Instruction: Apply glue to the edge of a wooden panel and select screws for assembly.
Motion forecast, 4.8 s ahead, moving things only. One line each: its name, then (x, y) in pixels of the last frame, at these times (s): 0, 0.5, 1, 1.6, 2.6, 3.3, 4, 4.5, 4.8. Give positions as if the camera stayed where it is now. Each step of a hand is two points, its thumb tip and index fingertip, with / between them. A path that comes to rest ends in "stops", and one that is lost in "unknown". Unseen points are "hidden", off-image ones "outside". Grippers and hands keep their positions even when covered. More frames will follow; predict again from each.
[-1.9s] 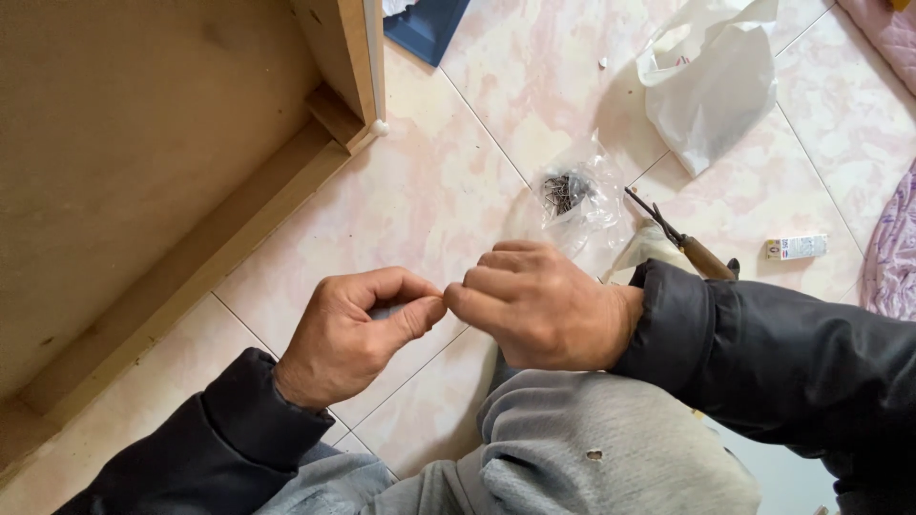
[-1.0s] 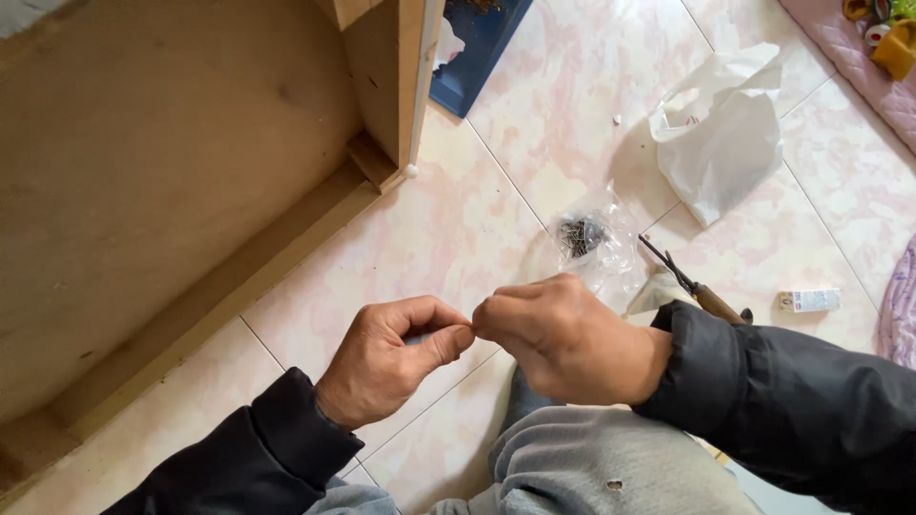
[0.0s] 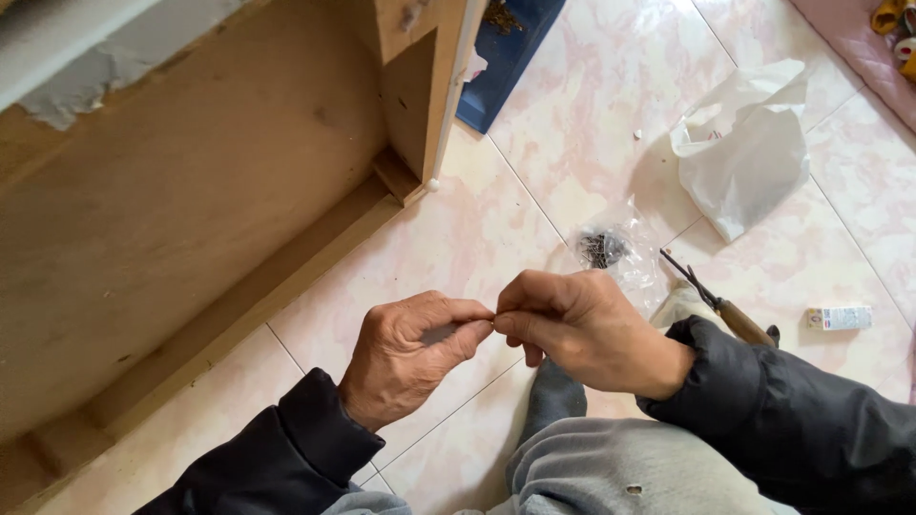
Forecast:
small white glue bottle: (438, 333) hidden hidden (429, 349) (435, 350) (441, 348) (453, 351) (436, 327) (431, 328)
left hand: (483, 335)/(488, 319) (471, 340)/(479, 344) (467, 353)/(479, 351) (466, 361)/(473, 350) (478, 356)/(483, 362) (484, 356)/(488, 358) (484, 327)/(485, 326) (463, 326)/(465, 317) (464, 329)/(471, 318)
right hand: (508, 329)/(502, 329) (515, 330)/(502, 322) (514, 337)/(523, 339) (521, 343)/(526, 339) (521, 344)/(519, 344) (519, 340)/(522, 337) (503, 327)/(501, 334) (513, 326)/(501, 314) (519, 321)/(498, 316)

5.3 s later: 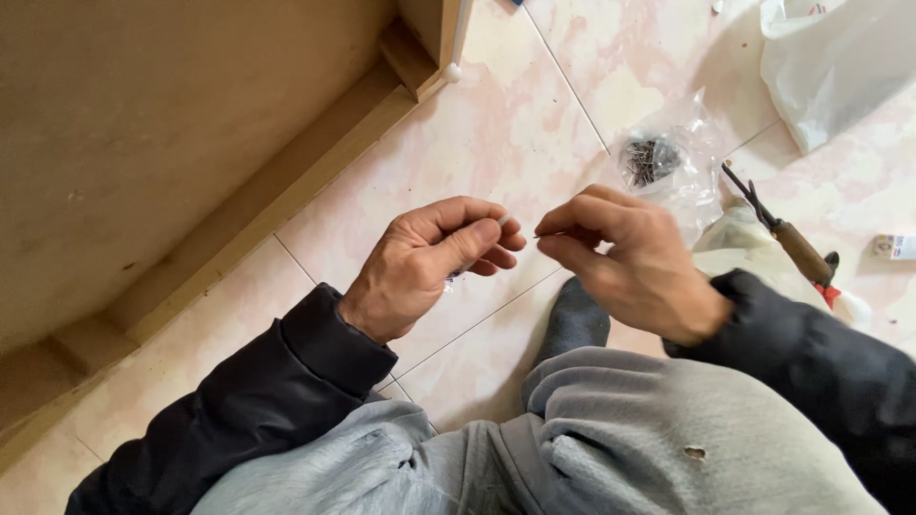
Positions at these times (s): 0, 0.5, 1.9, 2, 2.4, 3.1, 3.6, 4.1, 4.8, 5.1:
small white glue bottle: (461, 263) (472, 262) (466, 253) (469, 252) (469, 249) hidden hidden hidden (469, 243) (483, 251)
small metal nail: (541, 236) (556, 243) (565, 234) (565, 234) (565, 234) (565, 234) (565, 234) (559, 243) (549, 235) (530, 240)
left hand: (489, 231)/(513, 228) (498, 261)/(506, 254) (483, 266)/(487, 245) (485, 266)/(490, 245) (484, 266)/(490, 247) (477, 271)/(488, 259) (478, 278)/(486, 268) (480, 284)/(490, 271) (479, 244)/(503, 243) (491, 258)/(519, 244)
right hand: (548, 249)/(544, 240) (554, 250)/(558, 242) (614, 294)/(624, 276) (612, 291)/(623, 276) (592, 294)/(600, 287) (591, 270)/(597, 259) (565, 248)/(577, 237) (559, 249)/(565, 246) (560, 255)/(555, 236) (548, 252)/(539, 237)

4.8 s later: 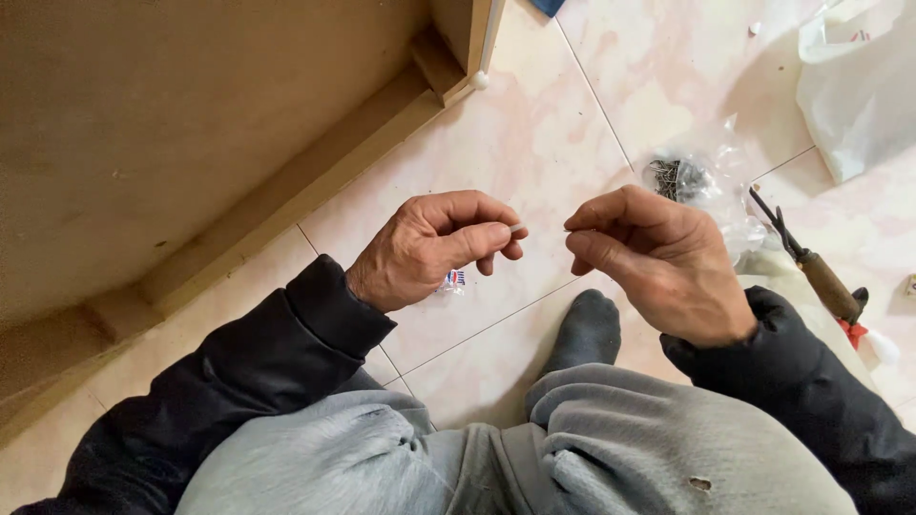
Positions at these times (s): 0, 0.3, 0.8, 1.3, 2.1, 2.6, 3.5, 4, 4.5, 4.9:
small white glue bottle: (487, 233) (501, 240) (507, 240) (513, 241) hidden hidden hidden hidden (492, 283) (477, 303)
small metal nail: (567, 230) (548, 231) (550, 235) (553, 238) hidden hidden hidden hidden hidden hidden
left hand: (497, 234)/(520, 235) (508, 248)/(537, 236) (517, 247)/(541, 237) (521, 249)/(546, 235) (541, 288)/(556, 288) (539, 295)/(548, 296) (539, 287)/(539, 294) (524, 279)/(526, 275) (545, 291)/(543, 294) (518, 290)/(522, 289)
right hand: (577, 252)/(573, 233) (565, 247)/(557, 231) (569, 246)/(560, 232) (575, 247)/(566, 235) (566, 295)/(557, 290) (597, 306)/(556, 282) (577, 305)/(541, 280) (574, 277)/(562, 295) (576, 307)/(555, 287) (573, 278)/(566, 298)

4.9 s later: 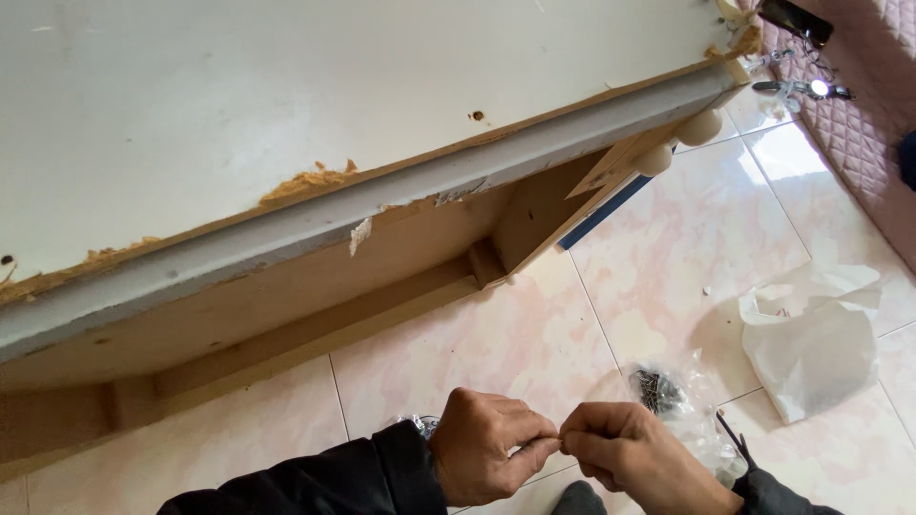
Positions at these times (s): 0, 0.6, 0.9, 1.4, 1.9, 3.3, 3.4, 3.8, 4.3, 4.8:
small white glue bottle: (515, 449) (525, 453) hidden hidden hidden (647, 280) (653, 278) (686, 275) (704, 270) (704, 258)
left hand: (548, 444)/(551, 443) (552, 456)/(549, 458) (550, 456)/(543, 454) (572, 389)/(571, 383) (628, 323)/(624, 318) (607, 190)/(633, 192) (618, 186)/(642, 190) (618, 176)/(648, 179) (618, 180)/(650, 181) (613, 174)/(642, 184)
right hand: (571, 442)/(564, 458) (579, 458)/(572, 467) (572, 454)/(572, 466) (586, 391)/(576, 407) (640, 303)/(628, 298) (612, 284)/(634, 265) (620, 282)/(638, 266) (645, 278)/(663, 261) (669, 264)/(702, 225) (649, 249)/(659, 208)

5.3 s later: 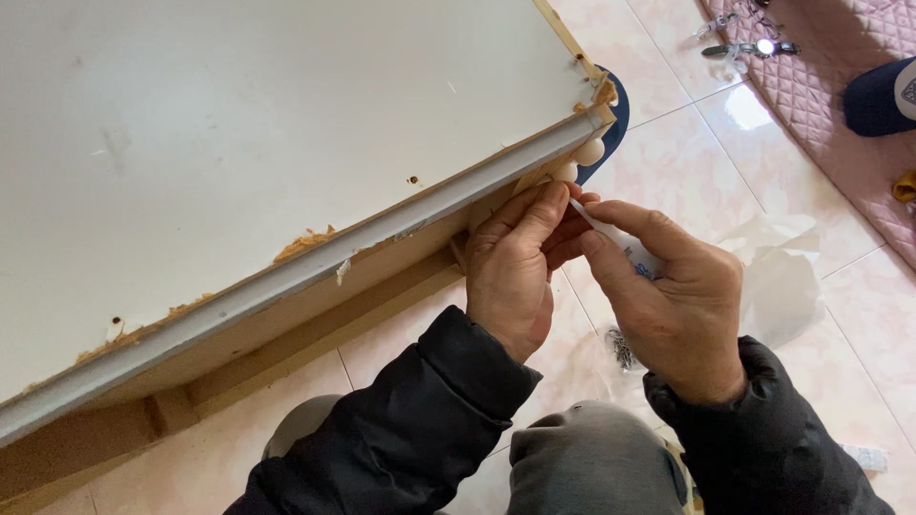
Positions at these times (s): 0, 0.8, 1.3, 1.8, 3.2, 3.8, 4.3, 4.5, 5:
small white glue bottle: (628, 248) (625, 247) (620, 250) (603, 265) (613, 270) (649, 254) (649, 270) (665, 299) (666, 302)
small metal nail: hidden hidden hidden hidden hidden hidden (588, 202) (601, 213) (609, 221)
left hand: (554, 193)/(578, 197) (554, 193)/(578, 194) (550, 196)/(573, 198) (556, 200)/(578, 200) (562, 202)/(585, 204) (571, 197)/(595, 200) (598, 217)/(615, 223) (609, 227)/(625, 233) (616, 237)/(631, 237)
right hand: (591, 246)/(593, 211) (586, 244)/(590, 215) (584, 249)/(582, 216) (587, 240)/(589, 215) (589, 244)/(598, 214) (607, 249)/(610, 212) (643, 262)/(629, 232) (659, 269)/(634, 244) (673, 278)/(640, 255)

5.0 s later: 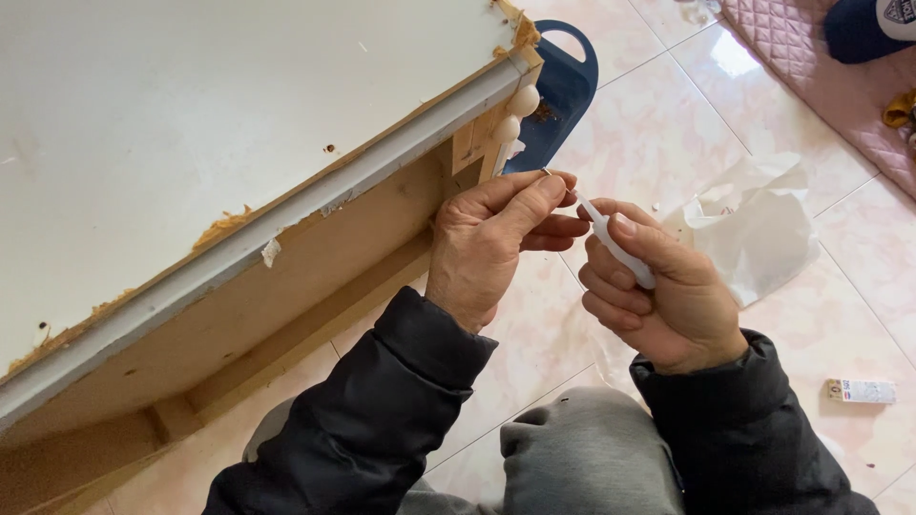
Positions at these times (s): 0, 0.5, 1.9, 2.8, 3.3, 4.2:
small white glue bottle: (621, 250) (624, 245) (631, 363) (635, 369) (637, 370) (661, 315)
small metal nail: (547, 172) (565, 186) (578, 308) hidden hidden (634, 265)
clear plastic bag of nails: (620, 315) (620, 315) (620, 315) (623, 322) (632, 326) (656, 279)
left hand: (554, 188)/(574, 186) (571, 205)/(582, 203) (582, 319)/(577, 323) (593, 314)/(596, 311) (607, 312)/(601, 309) (630, 257)/(631, 258)
right hand: (624, 224)/(590, 204) (626, 246)/(613, 201) (609, 342)/(642, 319) (609, 347)/(616, 335) (612, 348)/(616, 337) (653, 308)/(656, 294)

